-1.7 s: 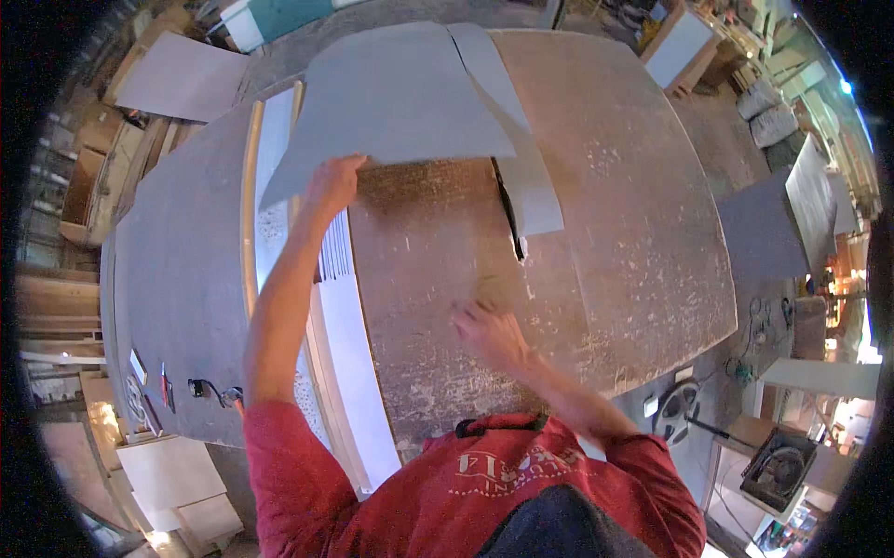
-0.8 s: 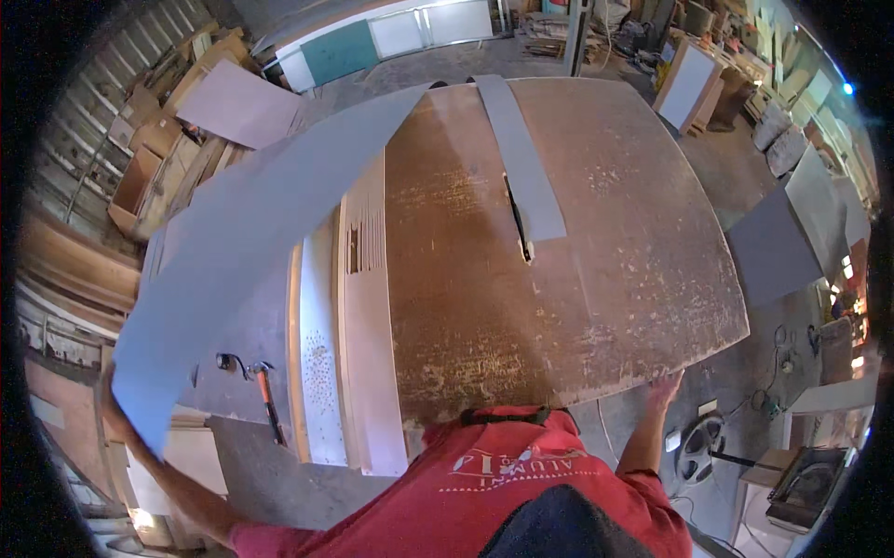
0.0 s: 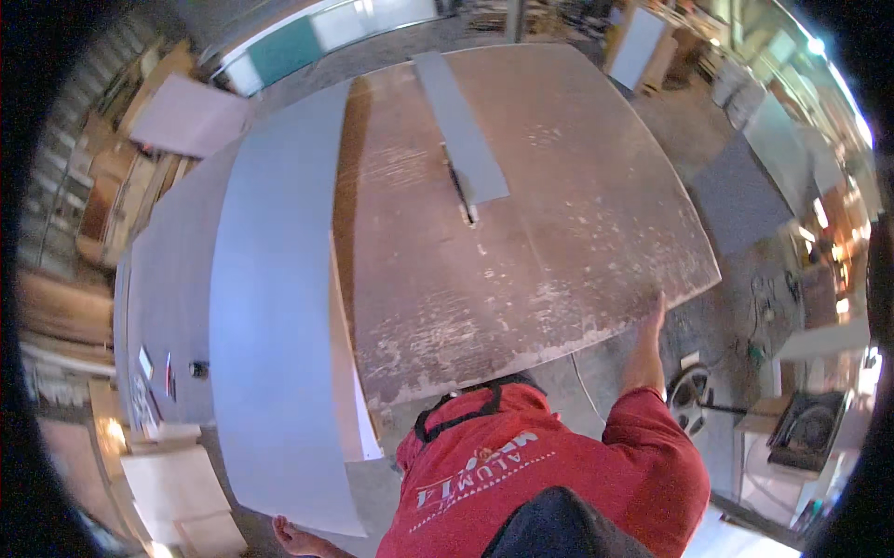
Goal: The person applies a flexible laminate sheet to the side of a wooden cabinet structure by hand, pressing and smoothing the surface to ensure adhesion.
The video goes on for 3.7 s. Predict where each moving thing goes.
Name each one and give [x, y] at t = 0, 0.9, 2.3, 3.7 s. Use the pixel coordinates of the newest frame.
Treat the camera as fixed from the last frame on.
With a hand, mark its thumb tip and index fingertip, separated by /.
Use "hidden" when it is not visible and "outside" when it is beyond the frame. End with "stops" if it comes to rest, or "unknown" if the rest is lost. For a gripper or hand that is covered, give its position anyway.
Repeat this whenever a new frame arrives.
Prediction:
wide grey laminate sheet: [277, 286] [229, 240] stops
left hand: [284, 524]/[274, 518] [633, 301]/[629, 275] [705, 241]/[693, 233] [503, 31]/[494, 35]
right hand: [664, 294]/[654, 287] [631, 366]/[630, 357] [717, 274]/[713, 275] [593, 57]/[592, 63]

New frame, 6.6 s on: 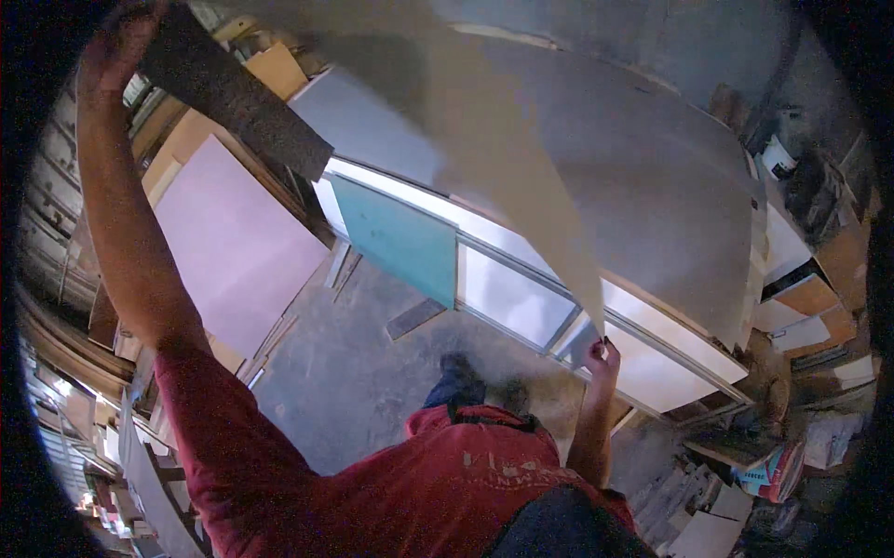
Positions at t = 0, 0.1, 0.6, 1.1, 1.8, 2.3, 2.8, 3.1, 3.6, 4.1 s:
narrow grey laminate strip: [419, 70] [403, 95] [397, 61] [493, 147] [557, 129] [567, 110] [528, 110] [521, 119] [503, 139] [521, 106]
right hand: [613, 339]/[603, 337] [614, 352]/[611, 348] [679, 383]/[690, 382] [636, 217]/[633, 217] [676, 178]/[679, 179] [655, 154]/[667, 156] [639, 128]/[649, 135] [635, 143]/[645, 152] [608, 179]/[622, 182] [616, 197]/[613, 175]

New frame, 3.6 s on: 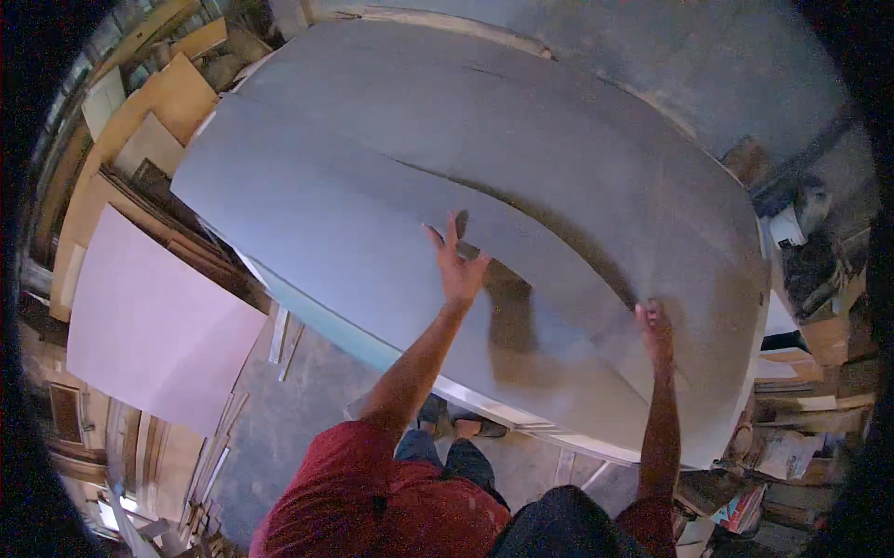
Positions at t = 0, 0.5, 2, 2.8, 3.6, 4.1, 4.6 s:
narrow grey laminate strip: [503, 230] [546, 216] [517, 80] [498, 66] [557, 107] hidden hidden
left hand: [496, 249]/[458, 210] [476, 190]/[438, 164] [469, 217]/[457, 189] [468, 221]/[456, 190] [469, 217]/[451, 195] [462, 192]/[447, 176] [507, 387]/[524, 371]
right hand: [640, 313]/[651, 307] [643, 339]/[647, 312] [546, 94]/[554, 81] [524, 87]/[522, 76] [424, 139]/[425, 134] [517, 337]/[523, 330] [403, 550]/[401, 549]

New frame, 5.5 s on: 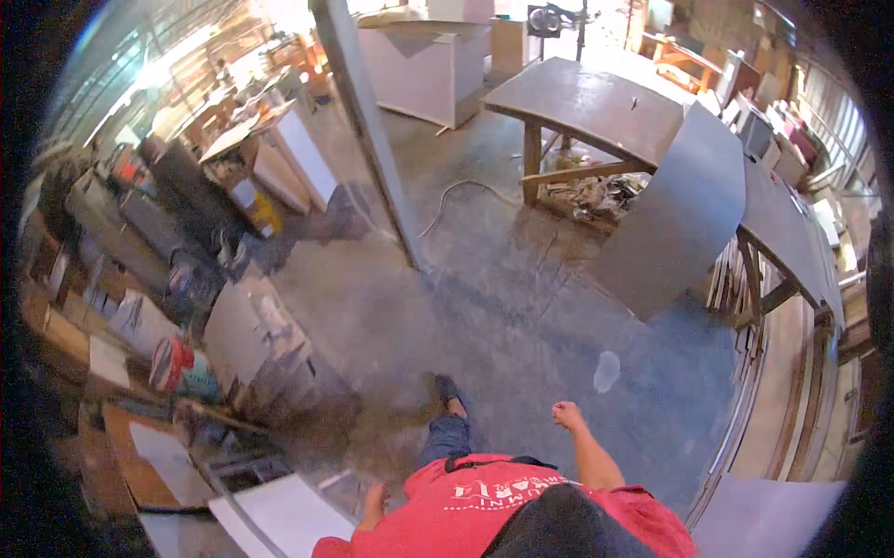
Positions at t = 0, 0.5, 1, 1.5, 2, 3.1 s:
left hand: [394, 479]/[395, 477] [405, 308]/[404, 307] [443, 233]/[441, 234] [439, 202]/[436, 212] [406, 146]/[402, 150] [392, 143]/[394, 147]
right hand: [554, 409]/[553, 412] [525, 364]/[525, 374] [524, 209]/[519, 219] [487, 131]/[486, 129] [446, 87]/[449, 90] [428, 37]/[426, 32]

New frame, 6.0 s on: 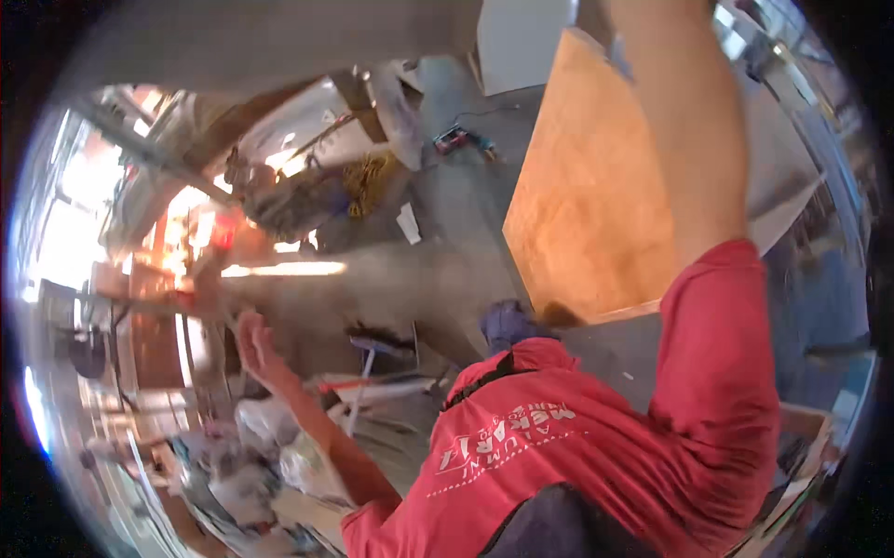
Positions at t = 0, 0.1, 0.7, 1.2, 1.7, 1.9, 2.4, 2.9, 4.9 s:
grey laminate panel with dark brown back: hidden [282, 7] [310, 68] [347, 25] [510, 72] [458, 117] [400, 110] [435, 169] [572, 309]
left hand: [257, 331]/[249, 318] [217, 268]/[206, 250] [214, 54]/[219, 50] [347, 23]/[360, 19] [407, 36]/[418, 40] [406, 62]/[411, 62] [398, 103]/[405, 102] [422, 122]/[437, 108] [503, 240]/[507, 241]

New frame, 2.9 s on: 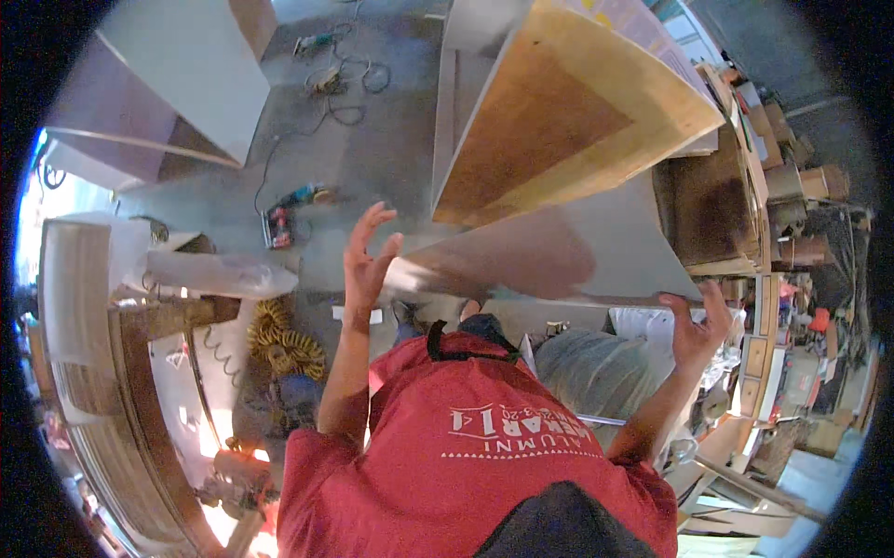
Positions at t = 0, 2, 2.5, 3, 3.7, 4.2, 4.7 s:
grey laminate panel with dark brown back: [559, 254] [562, 201] [566, 185] [517, 186] [585, 193] [575, 149] [579, 146]
left hand: [404, 241]/[388, 211] [430, 228]/[429, 225] [439, 228]/[433, 221] stops

